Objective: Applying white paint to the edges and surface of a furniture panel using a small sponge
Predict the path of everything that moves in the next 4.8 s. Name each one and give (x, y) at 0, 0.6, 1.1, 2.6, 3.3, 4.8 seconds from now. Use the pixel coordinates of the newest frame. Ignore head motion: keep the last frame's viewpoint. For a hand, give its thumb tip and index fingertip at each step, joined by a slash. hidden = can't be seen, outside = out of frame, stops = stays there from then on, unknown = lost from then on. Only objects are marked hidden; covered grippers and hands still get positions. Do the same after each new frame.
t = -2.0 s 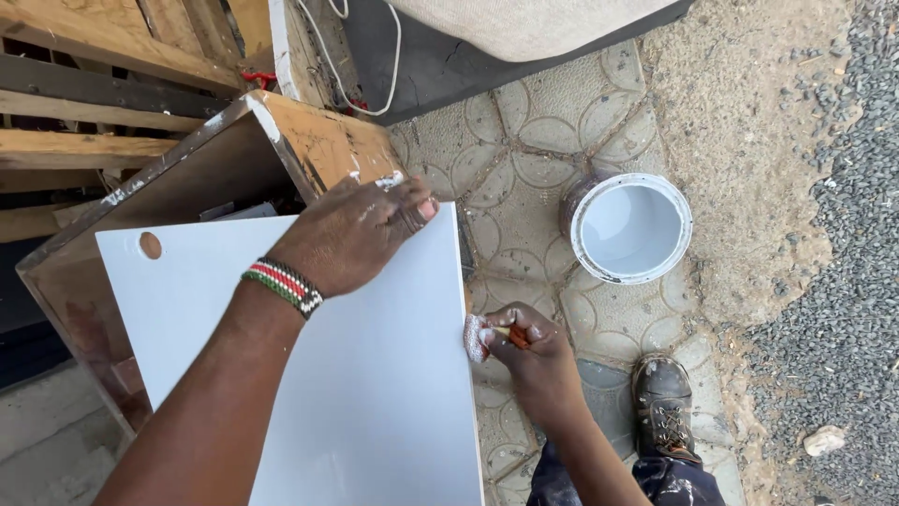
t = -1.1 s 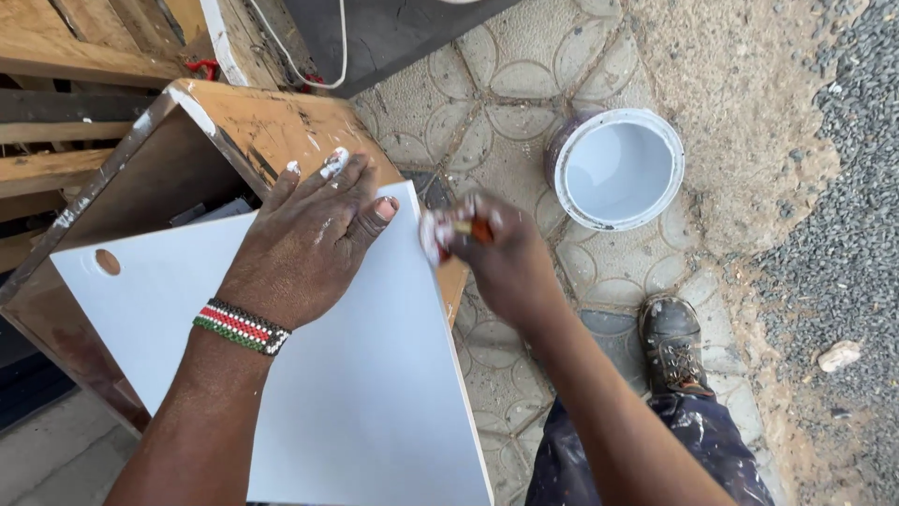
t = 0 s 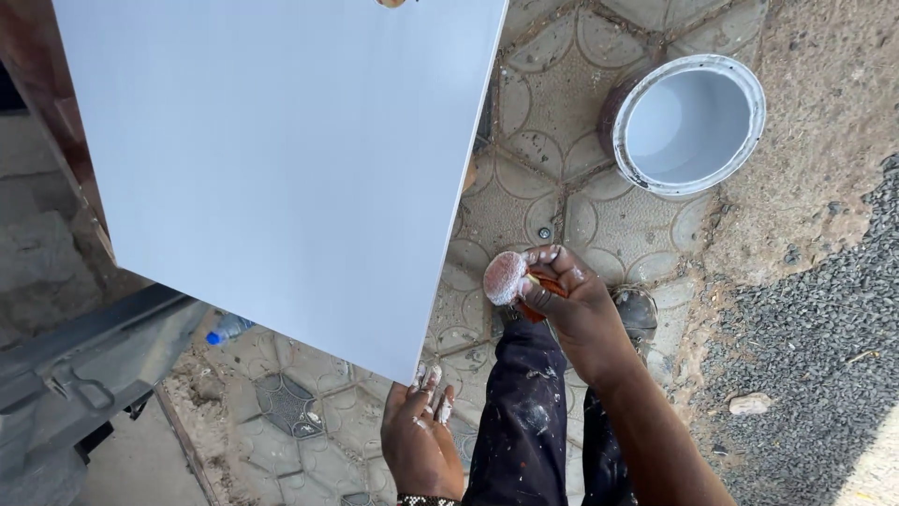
white furniture panel: (274, 141) (297, 114) (291, 105) (283, 98) (268, 87) (267, 108)
small round sponge applicator with orange handle: (515, 281) (516, 144) (497, 177) (478, 373) (469, 373) (460, 352)
left hand: (424, 392)/(422, 389) (472, 379)/(482, 371) (452, 372)/(467, 363) (433, 360)/(445, 349) (422, 362)/(429, 347) (422, 343)/(426, 327)
right hand: (521, 288)/(526, 266) (518, 142)/(522, 128) (504, 177)/(507, 183) (479, 367)/(475, 380) (471, 377)/(466, 369) (458, 343)/(461, 364)

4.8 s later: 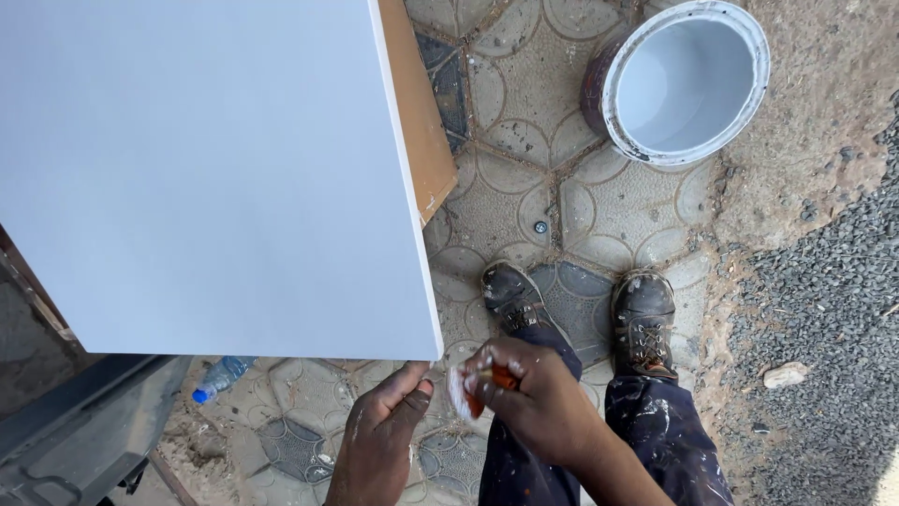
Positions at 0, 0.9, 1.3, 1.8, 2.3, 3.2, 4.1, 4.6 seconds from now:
white furniture panel: (197, 134) (199, 150) (207, 131) (267, 154) (288, 157) (231, 252) (370, 206) (370, 206)
small round sponge applicator with orange handle: (473, 391) (476, 448) (512, 438) (593, 383) (589, 382) (476, 204) (658, 86) (653, 81)
left hand: (427, 384)/(428, 359) (303, 386)/(322, 375) (293, 398)/(336, 376) (474, 364)/(475, 359) (353, 436)/(357, 390) (458, 430)/(433, 379) (619, 217)/(612, 187) (620, 200)/(627, 179)
right hand: (469, 380)/(477, 406) (476, 446)/(475, 448) (512, 434)/(506, 419) (603, 380)/(592, 365) (608, 380)/(638, 250) (487, 175)/(431, 64) (660, 96)/(645, 95) (654, 92)/(646, 96)

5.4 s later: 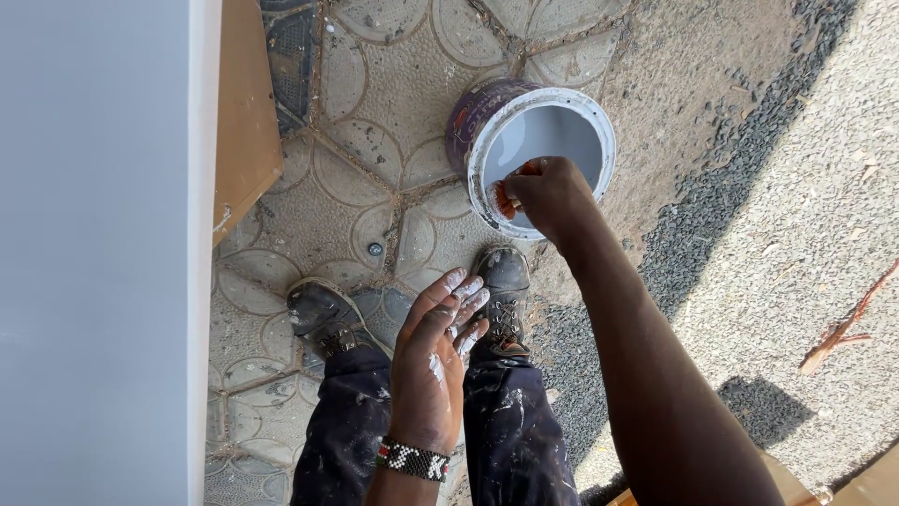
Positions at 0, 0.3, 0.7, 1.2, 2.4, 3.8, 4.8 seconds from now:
white furniture panel: (77, 253) (77, 253) (77, 253) outside outside outside outside
small round sponge applicator with orange handle: (508, 197) (526, 205) (521, 237) (427, 223) outside (280, 15) (209, 391)
left hand: (447, 308)/(459, 275) (445, 309)/(458, 274) (417, 308)/(431, 268) (205, 325)/(219, 290) (186, 319)/(190, 299) (152, 333)/(166, 317) (212, 351)/(247, 307)
right hand: (510, 192)/(507, 208) (542, 195)/(555, 196) (526, 233)/(540, 246) (451, 223)/(441, 189) outside (279, 21)/outside (210, 397)/(213, 368)

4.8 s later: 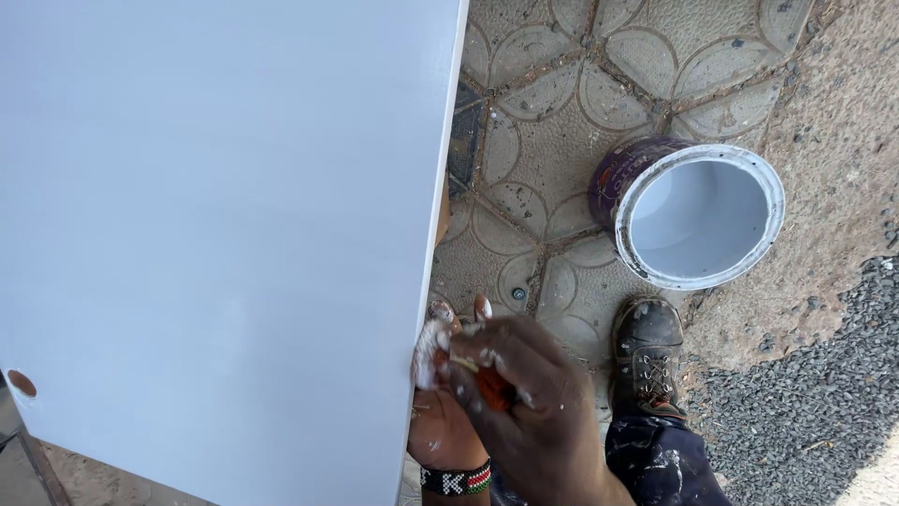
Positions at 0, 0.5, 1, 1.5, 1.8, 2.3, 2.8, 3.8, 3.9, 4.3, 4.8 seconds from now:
white furniture panel: (211, 225) (220, 243) (249, 412) (249, 412) (249, 412) (249, 412) (249, 412) (249, 412) (249, 412) outside (192, 321)
small round sponge applicator with orange handle: (449, 361) (458, 309) (564, 434) (692, 483) (681, 306) (650, 205) (669, 249) (646, 248) (640, 269) (503, 346) (423, 414)
left hand: (416, 353)/(443, 322) (395, 380)/(407, 355) (445, 401)/(470, 355) outside/(584, 472) (617, 447)/(622, 397) (579, 315)/(581, 280) (534, 384)/(542, 335) (522, 383)/(536, 345) (515, 382)/(530, 342) outside/(400, 505) (349, 408)/(359, 379)
right hand: (451, 365)/(451, 346) (472, 324)/(461, 306) (575, 428)/(558, 399) outside/(720, 475) (670, 322)/(679, 292) (653, 220)/(646, 201) (677, 237)/(678, 245) (656, 234)/(653, 245) (644, 255)/(641, 261) (510, 334)/(508, 337) (422, 423)/(427, 405)

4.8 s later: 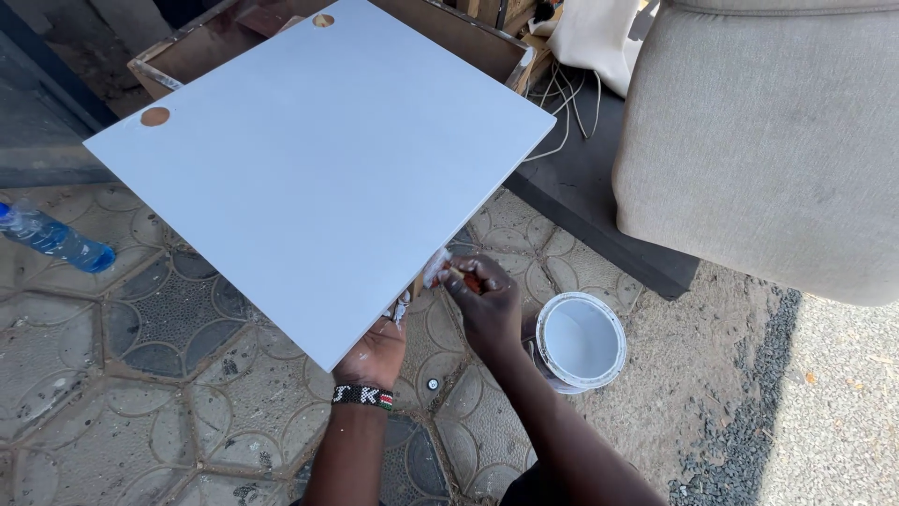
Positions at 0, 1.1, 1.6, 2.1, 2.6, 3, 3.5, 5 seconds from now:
white furniture panel: (330, 155) (328, 156) (323, 160) (314, 160) (311, 160) (305, 157) (306, 159) (312, 151)
small round sponge applicator with orange handle: (445, 270) (403, 327) (367, 357) (336, 386) (362, 369) (291, 410) (493, 225) (529, 159)
left hand: (327, 304)/(354, 287) (300, 297)/(332, 274) (257, 300)/(288, 270) (241, 309)/(292, 286) (234, 308)/(280, 324) (218, 303)/(265, 336) (230, 300)/(272, 322) (303, 305)/(327, 289)
right hand: (442, 274)/(452, 265) (399, 323)/(404, 318) (364, 362)/(374, 358) (335, 385)/(351, 382) (358, 364)/(358, 361) (303, 409)/(281, 393) (502, 225)/(500, 222) (534, 167)/(530, 147)

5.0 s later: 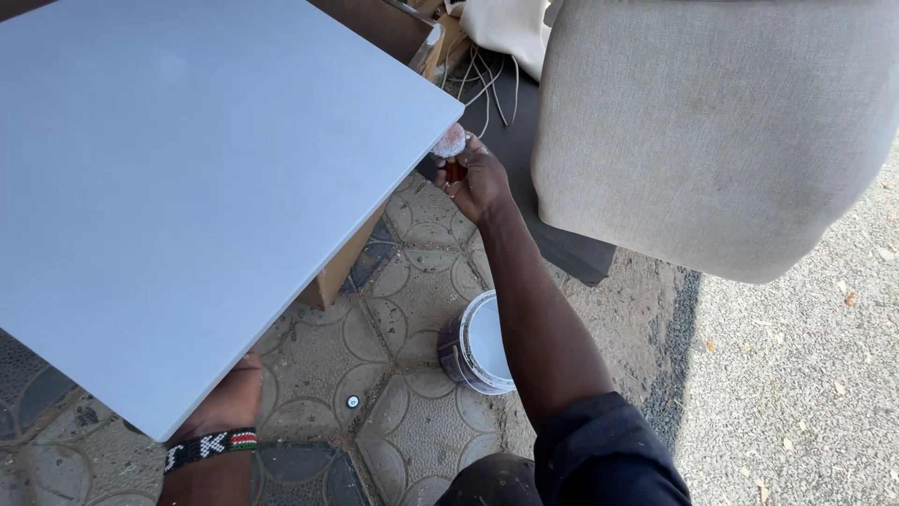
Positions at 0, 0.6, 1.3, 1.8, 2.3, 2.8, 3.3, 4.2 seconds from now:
white furniture panel: (169, 141) (161, 148) (160, 153) (114, 162) (120, 164) (124, 174) (107, 176) (88, 185)
small round sponge applicator with orange handle: (449, 148) (370, 247) (229, 460) (378, 185) (187, 461) (187, 444) (199, 487) (282, 353)
left hand: (171, 339)/(205, 315) (100, 336)/(156, 302) (56, 358)/(132, 308) (50, 347)/(114, 299) (36, 345)/(114, 296) (42, 346)/(113, 292) (38, 350)/(120, 296) outside/(79, 345)
right hand: (456, 157)/(449, 135) (379, 257)/(367, 228) (233, 447)/(215, 443) (382, 173)/(379, 168) (197, 445)/(191, 452) (193, 450)/(209, 459) (208, 478)/(213, 481) (300, 357)/(294, 355)

